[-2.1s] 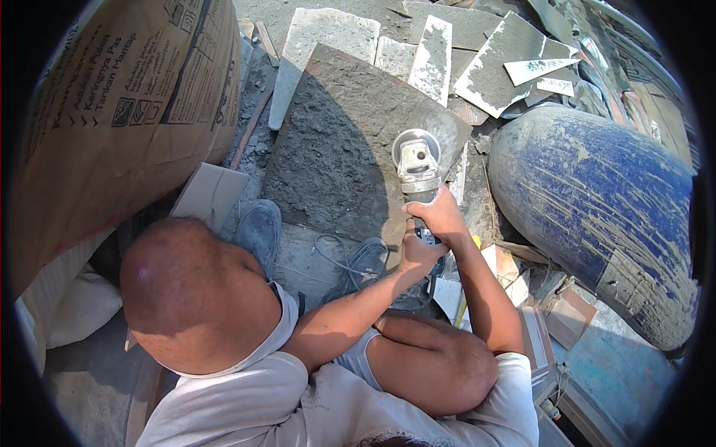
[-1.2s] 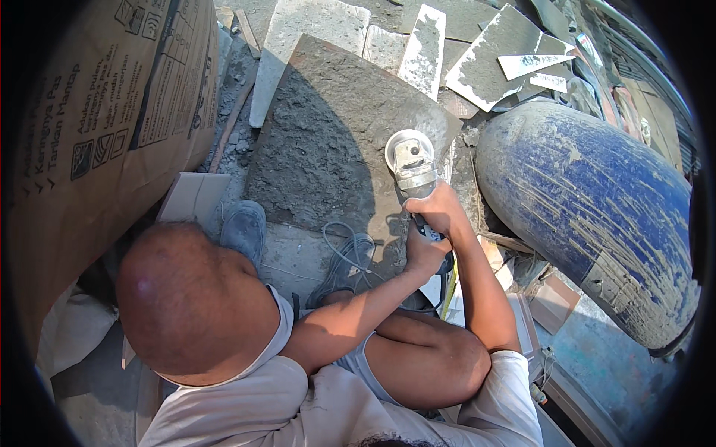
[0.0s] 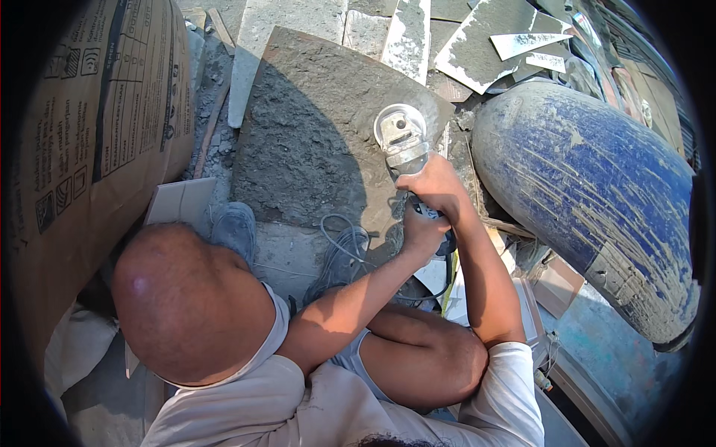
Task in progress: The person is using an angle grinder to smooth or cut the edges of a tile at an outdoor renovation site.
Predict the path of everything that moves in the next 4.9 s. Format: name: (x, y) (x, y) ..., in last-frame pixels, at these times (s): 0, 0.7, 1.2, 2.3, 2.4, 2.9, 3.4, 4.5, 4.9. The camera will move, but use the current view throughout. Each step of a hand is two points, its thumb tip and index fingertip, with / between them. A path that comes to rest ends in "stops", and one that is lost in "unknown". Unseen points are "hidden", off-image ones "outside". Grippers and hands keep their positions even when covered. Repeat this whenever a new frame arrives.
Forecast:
angle grinder: (411, 165) (416, 172) (410, 167) (414, 162) (418, 166) (433, 166) (431, 174) (420, 162) (428, 168)
left hand: (450, 218)/(432, 197) (455, 222)/(436, 200) (454, 217)/(439, 194) (457, 215)/(443, 193) (459, 217)/(443, 194) (464, 218)/(446, 195) (466, 219)/(448, 197) (461, 211)/(444, 189) (466, 219)/(445, 192)
right hand: (401, 187)/(409, 177) (408, 187)/(414, 174) (403, 183)/(412, 173) (409, 178)/(418, 167) (410, 180)/(417, 171) (419, 179)/(426, 168) (418, 184)/(425, 172) (412, 176)/(421, 165) (418, 183)/(426, 165)

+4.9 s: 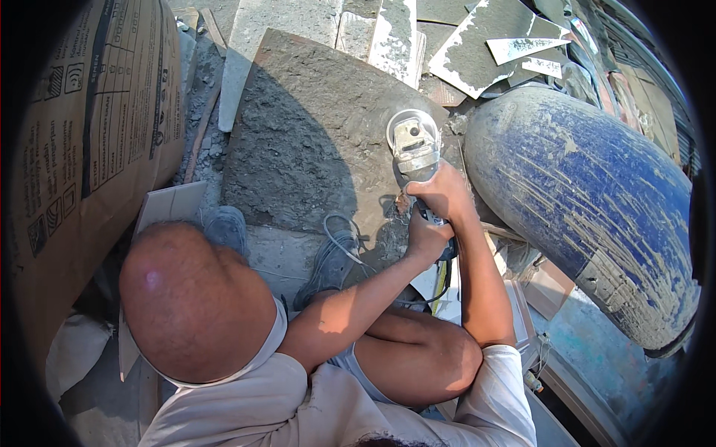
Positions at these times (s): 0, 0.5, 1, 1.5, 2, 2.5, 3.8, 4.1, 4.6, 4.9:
angle grinder: (422, 172) (422, 169) (418, 171) (425, 164) (423, 167) (425, 174) (428, 173) (429, 176) (430, 181) (437, 185)
left hand: (459, 224)/(439, 196) (461, 221)/(439, 193) (459, 221)/(438, 194) (460, 218)/(445, 195) (461, 218)/(440, 192) (459, 225)/(439, 200) (456, 222)/(442, 201) (458, 227)/(441, 203) (456, 234)/(440, 209) (458, 238)/(440, 213)
right hand: (411, 188)/(420, 169) (414, 182)/(422, 170) (412, 185)/(420, 171) (414, 178)/(423, 167) (416, 182)/(422, 166) (415, 185)/(422, 173) (420, 185)/(428, 172) (421, 190)/(425, 176) (421, 193)/(426, 180) (425, 196)/(427, 185)

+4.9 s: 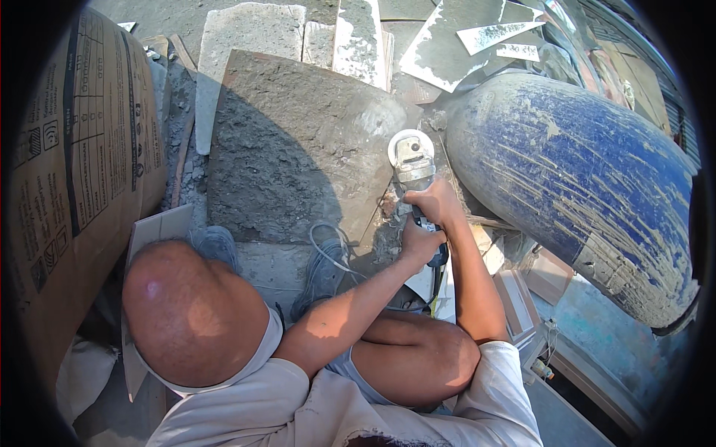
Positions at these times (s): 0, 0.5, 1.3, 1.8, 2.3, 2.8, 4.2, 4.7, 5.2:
angle grinder: (418, 184) (417, 196) (394, 190) (397, 189) (401, 192) (455, 210) (416, 218) (396, 209) (486, 241)
left hand: (445, 235)/(426, 212) (446, 241)/(426, 218) (438, 234)/(418, 215) (444, 232)/(424, 211) (444, 235)/(425, 216) (463, 265)/(443, 233) (395, 272)/(387, 240) (402, 266)/(388, 235) (377, 291)/(366, 258)
right hand: (406, 198)/(408, 186) (404, 207)/(409, 195) (388, 208)/(395, 192) (395, 203)/(402, 187) (394, 208)/(399, 192) (441, 221)/(442, 210) (416, 226)/(404, 211) (389, 226)/(379, 207) (483, 256)/(476, 231)

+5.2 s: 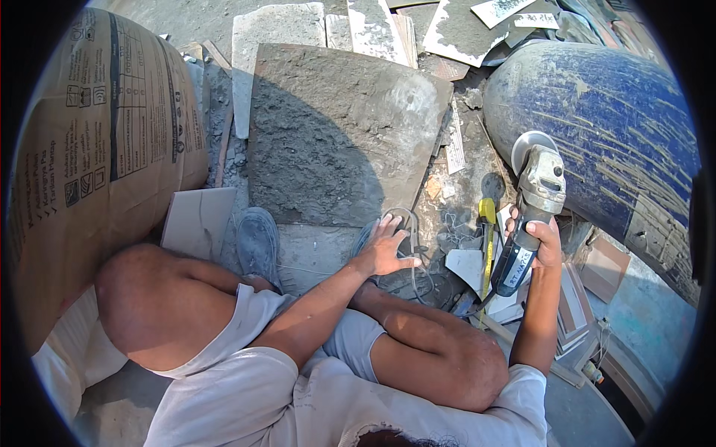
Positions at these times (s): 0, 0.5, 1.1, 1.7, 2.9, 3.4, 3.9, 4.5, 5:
angle grinder: (533, 216) (422, 199) (419, 196) (424, 192) (412, 173) (414, 167) (412, 163) (415, 155) (417, 147)
left hand: (424, 278)/(415, 246) (438, 260)/(439, 238) (441, 249)/(432, 233) (444, 244)/(437, 229) (445, 223)/(439, 209) (446, 218)/(439, 203) (446, 215)/(441, 201) (449, 211)/(444, 196) (453, 204)/(447, 190)
right hand: (530, 231)/(523, 207) (413, 217)/(415, 192) (408, 210)/(409, 192) (413, 204)/(415, 186) (400, 187)/(404, 169) (401, 182)/(404, 166) (400, 178)/(404, 160) (402, 169)/(405, 151) (404, 162)/(406, 146)

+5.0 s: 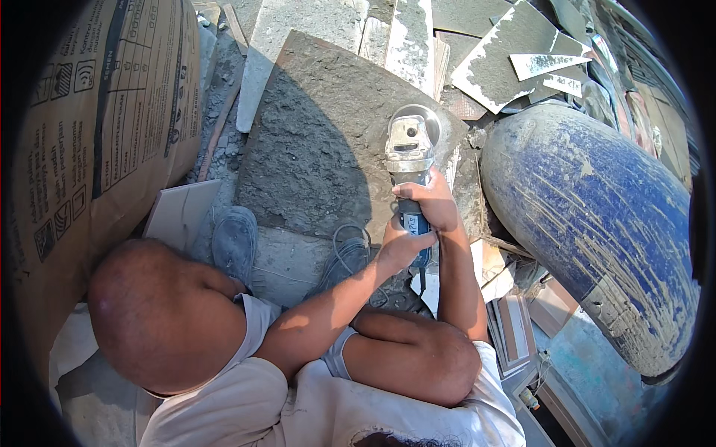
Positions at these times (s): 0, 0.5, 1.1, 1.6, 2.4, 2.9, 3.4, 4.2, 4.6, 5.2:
angle grinder: (412, 175) (417, 173) (425, 177) (430, 176) (430, 162) (432, 159) (423, 156) (444, 167) (440, 178) (444, 177)
left hand: (433, 238)/(429, 221) (439, 236)/(432, 219) (443, 236)/(432, 223) (445, 236)/(430, 216) (450, 222)/(438, 206) (450, 223)/(440, 206) (448, 218)/(442, 204) (458, 228)/(444, 213) (452, 231)/(441, 219) (454, 233)/(443, 218)
right hand: (398, 191)/(402, 173) (404, 188)/(405, 171) (416, 185)/(417, 172) (417, 185)/(420, 172) (417, 174)/(416, 159) (417, 170)/(417, 155) (414, 165)/(416, 152) (433, 176)/(434, 165) (428, 184)/(429, 171) (433, 185)/(432, 174)

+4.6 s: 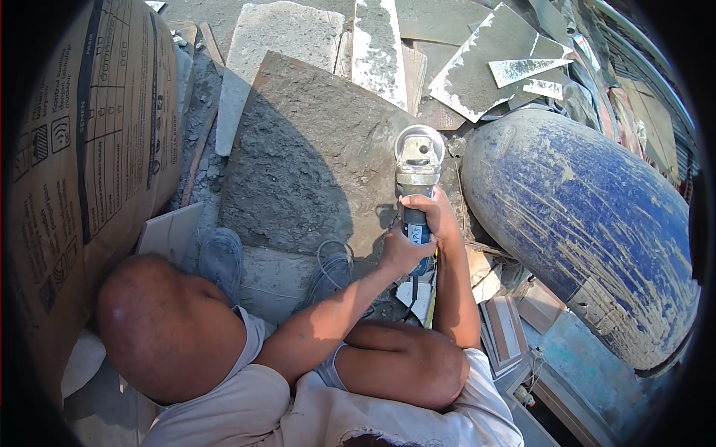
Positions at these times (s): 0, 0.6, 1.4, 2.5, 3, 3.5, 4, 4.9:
angle grinder: (417, 190) (422, 189) (402, 185) (406, 196) (407, 192) (404, 189) (403, 185) (413, 186)
left hand: (432, 241)/(421, 229) (434, 243)/(423, 229) (425, 243)/(418, 228) (421, 254)/(414, 241) (426, 250)/(420, 233) (423, 244)/(417, 229) stops
right hand: (405, 197)/(406, 183) (410, 198)/(409, 187) (392, 199)/(392, 185) (394, 211)/(395, 196) (395, 206)/(396, 190) (391, 199)/(393, 186) (393, 197)/(393, 182) (400, 196)/(402, 182)

